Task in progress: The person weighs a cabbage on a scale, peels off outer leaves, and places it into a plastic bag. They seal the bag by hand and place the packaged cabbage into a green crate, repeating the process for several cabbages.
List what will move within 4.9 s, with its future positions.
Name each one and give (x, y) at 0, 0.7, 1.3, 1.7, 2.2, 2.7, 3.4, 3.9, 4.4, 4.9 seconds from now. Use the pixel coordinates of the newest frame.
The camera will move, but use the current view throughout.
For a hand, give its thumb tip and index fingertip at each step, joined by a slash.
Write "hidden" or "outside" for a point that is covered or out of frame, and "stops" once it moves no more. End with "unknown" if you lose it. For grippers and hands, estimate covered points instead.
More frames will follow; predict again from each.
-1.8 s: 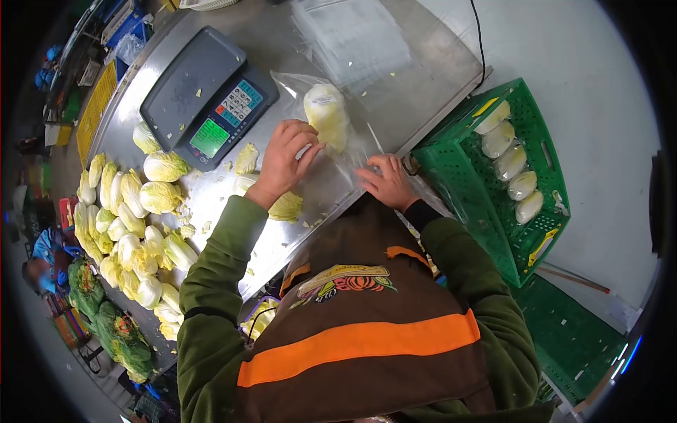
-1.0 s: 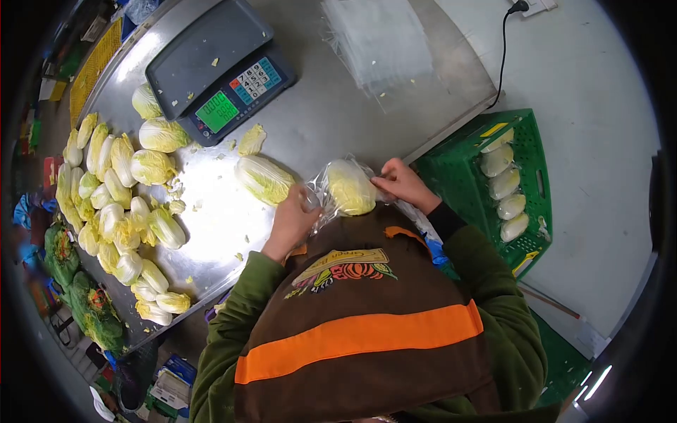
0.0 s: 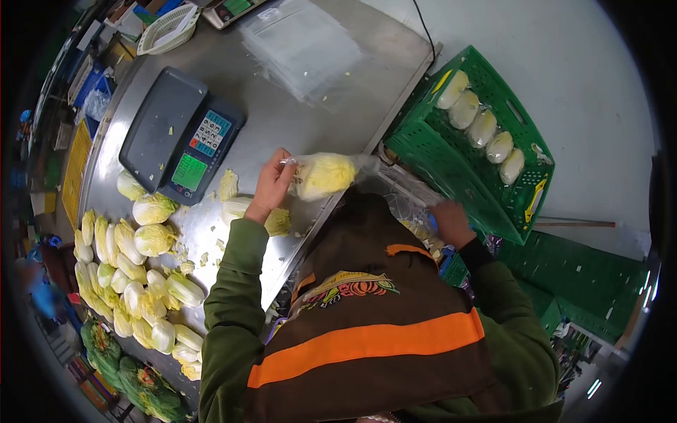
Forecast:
yellow napa cabbage: (325, 176) (482, 141) (445, 109) hidden hidden hidden hidden hidden (437, 111) (437, 111)
clear plastic bag: (328, 174) (486, 131) (448, 106) hidden hidden hidden hidden hidden (437, 111) (437, 111)
pale green napa cabbage: (134, 299) (134, 299) (134, 299) (134, 299) (156, 342) (107, 202) (151, 143) (174, 114) (356, 114) (369, 62)
clear plastic bag: hidden hidden hidden hidden hidden hidden hidden hidden (306, 9) (309, 35)
left hand: (293, 162)/(291, 168) (451, 100)/(452, 106) (308, 183)/(306, 183) (244, 227)/(244, 223) (151, 329)/(170, 345) (128, 206)/(103, 205) (110, 175)/(105, 178) (178, 142)/(157, 120) (320, 45)/(325, 45) (298, 38)/(297, 39)
right hand: (434, 238)/(429, 211) (474, 150)/(454, 135) (437, 112)/(423, 120) (440, 122)/(440, 109) (361, 111)/(367, 101) (252, 188)/(251, 179) (319, 219)/(317, 211) (329, 155)/(324, 149) (381, 128)/(358, 129) (383, 80)/(372, 77)

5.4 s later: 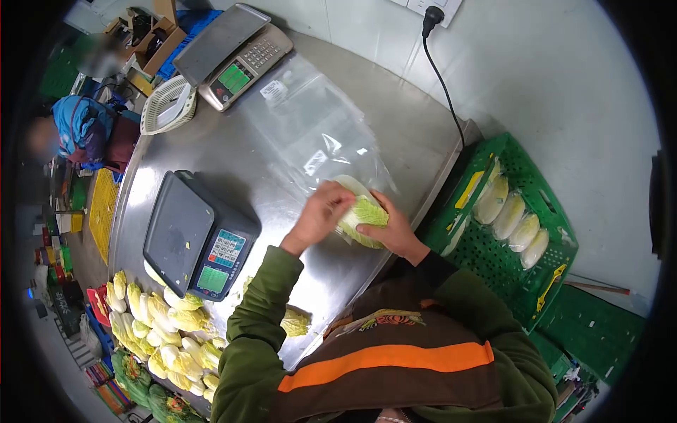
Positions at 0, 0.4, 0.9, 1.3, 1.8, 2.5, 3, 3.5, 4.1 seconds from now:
pale green napa cabbage: (360, 214) (352, 224) (310, 237) (312, 241) (312, 277) (312, 277) (312, 277) (312, 277) (346, 318)
clear plastic bag: (338, 174) (353, 219) (314, 240) (321, 249) (314, 268) (321, 266) (326, 270) (328, 264) (345, 317)
left hand: (347, 200)/(348, 196) (357, 270)/(320, 234) (320, 296)/(318, 289) (313, 296)/(304, 294) (309, 306)/(315, 307) (307, 315)/(300, 303) (315, 312)/(316, 306) (339, 309)/(345, 304) (309, 314)/(302, 313)
right hand: (361, 225)/(370, 194) (355, 232)/(359, 213) (314, 236)/(316, 221) (335, 256)/(342, 237) (317, 316)/(318, 311) (443, 320)/(444, 315) (385, 283)/(384, 280) (385, 281)/(384, 277) (380, 287)/(385, 294)

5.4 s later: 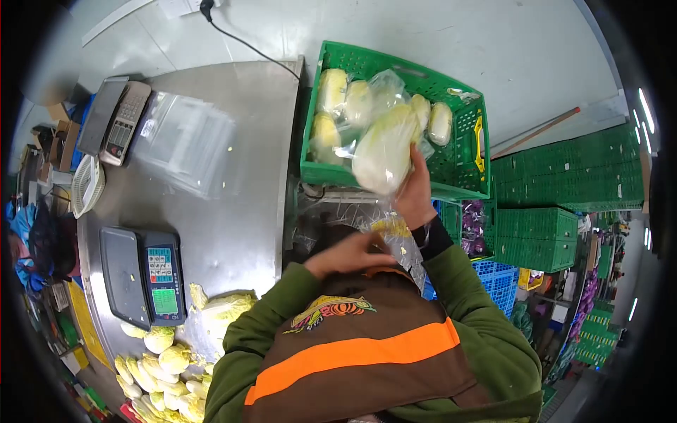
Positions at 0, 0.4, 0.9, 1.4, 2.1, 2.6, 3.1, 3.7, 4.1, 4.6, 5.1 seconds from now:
pale green napa cabbage: (385, 150) (373, 136) (343, 133) stops
clear plastic bag: (385, 140) (373, 135) (343, 133) stops
large yellow napa cabbage: (175, 358) (175, 358) (175, 358) (177, 356) (152, 359) (130, 308) (131, 310) (134, 314) (208, 358) (238, 377) (242, 381)
left hand: (386, 251)/(388, 241) (314, 258)/(312, 261) (315, 377)/(315, 382) (167, 361)/(181, 368) (142, 369)/(148, 364) (114, 322)/(118, 329) (116, 327)/(121, 335) (122, 314)/(123, 308) (195, 364)/(189, 355) (225, 387)/(219, 381) (228, 394)/(228, 384)
right hand: (411, 147)/(386, 138) (370, 137)/(385, 125) (366, 129)/(378, 120) (210, 252)/(205, 245) (230, 303)/(230, 296) (240, 293)/(238, 287) (248, 281)/(246, 275) (162, 312)/(151, 289) (204, 358)/(191, 344) (233, 373)/(221, 367) (248, 388)/(236, 375)

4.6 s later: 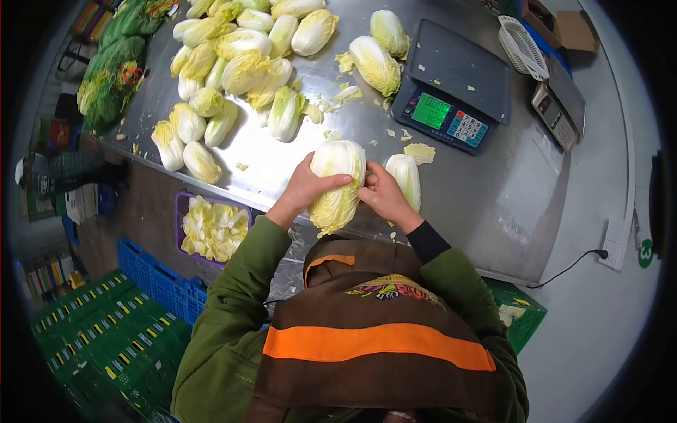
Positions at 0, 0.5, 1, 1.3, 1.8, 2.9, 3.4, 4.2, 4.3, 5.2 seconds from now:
large yellow napa cabbage: (336, 184) (323, 183) (326, 188) (326, 192) (307, 247) (500, 243) (517, 262) (529, 253) (525, 255) (501, 228)
clear plastic bag: hidden hidden hidden hidden hidden (556, 194) (545, 193) (579, 225) (576, 239) (519, 231)
left hand: (348, 178)/(336, 154) (316, 162)/(320, 157) (326, 177)/(324, 161) (330, 185)/(323, 164) (292, 240)/(319, 224) (508, 192)/(501, 193) (537, 175)/(536, 172) (545, 236)/(541, 232) (543, 245)/(542, 244) (478, 235)/(472, 233)
right hand: (357, 191)/(356, 166) (334, 207)/(339, 182) (344, 190)/(347, 179) (348, 194)/(351, 178) (339, 172)/(334, 163) (500, 261)/(490, 240) (517, 279)/(511, 262) (532, 254)/(533, 247) (526, 256)/(526, 250) (503, 235)/(496, 224)

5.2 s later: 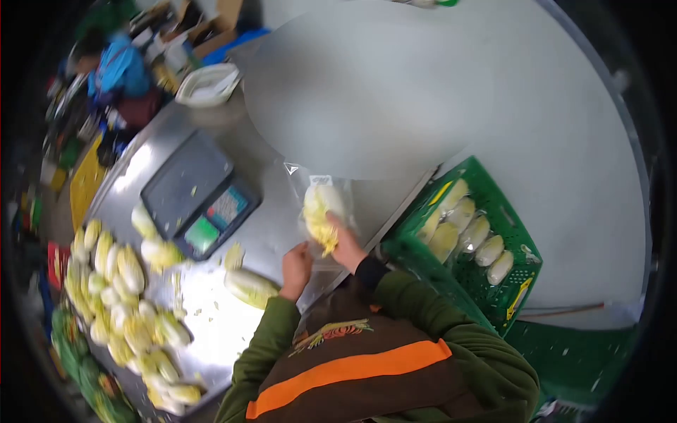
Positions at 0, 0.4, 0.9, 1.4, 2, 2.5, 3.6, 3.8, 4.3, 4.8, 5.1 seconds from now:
large yellow napa cabbage: (323, 215) (315, 223) (335, 226) (340, 239) (340, 239) (340, 239) (340, 239) (340, 239) (337, 243) (356, 244) (406, 294)
clear plastic bag: (320, 206) (313, 225) (327, 238) (330, 245) (329, 264) (333, 265) (343, 256) (341, 254) (333, 244) (353, 243) (401, 288)
left hand: (310, 250)/(310, 251) (300, 263)/(291, 260) (306, 276)/(302, 273) (306, 259)/(302, 259) (309, 297)/(304, 305) (309, 299)/(316, 304) (307, 293)/(312, 290) (312, 290)/(313, 287) (303, 245)/(295, 247) (324, 242)/(332, 236) (377, 244)/(379, 253)
right hand: (328, 217)/(320, 215) (315, 222)/(323, 216) (336, 262)/(349, 244) (345, 262)/(351, 242) (325, 307)/(326, 303) (319, 318)/(320, 314) (390, 307)/(390, 295) (369, 287)/(368, 281) (377, 259)/(379, 267) (385, 257)/(384, 253) (449, 279)/(435, 273)

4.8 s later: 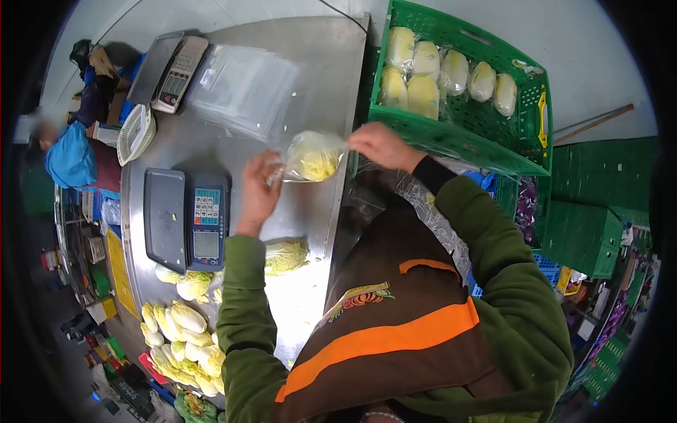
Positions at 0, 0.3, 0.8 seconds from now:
large yellow napa cabbage: (313, 157) (397, 175) (508, 109)
clear plastic bag: (313, 158) (389, 172) (507, 111)
left hand: (282, 176)/(286, 165) (331, 142)/(339, 149) (462, 100)/(454, 95)
right hand: (356, 148)/(353, 145) (437, 131)/(417, 132) (510, 109)/(514, 96)

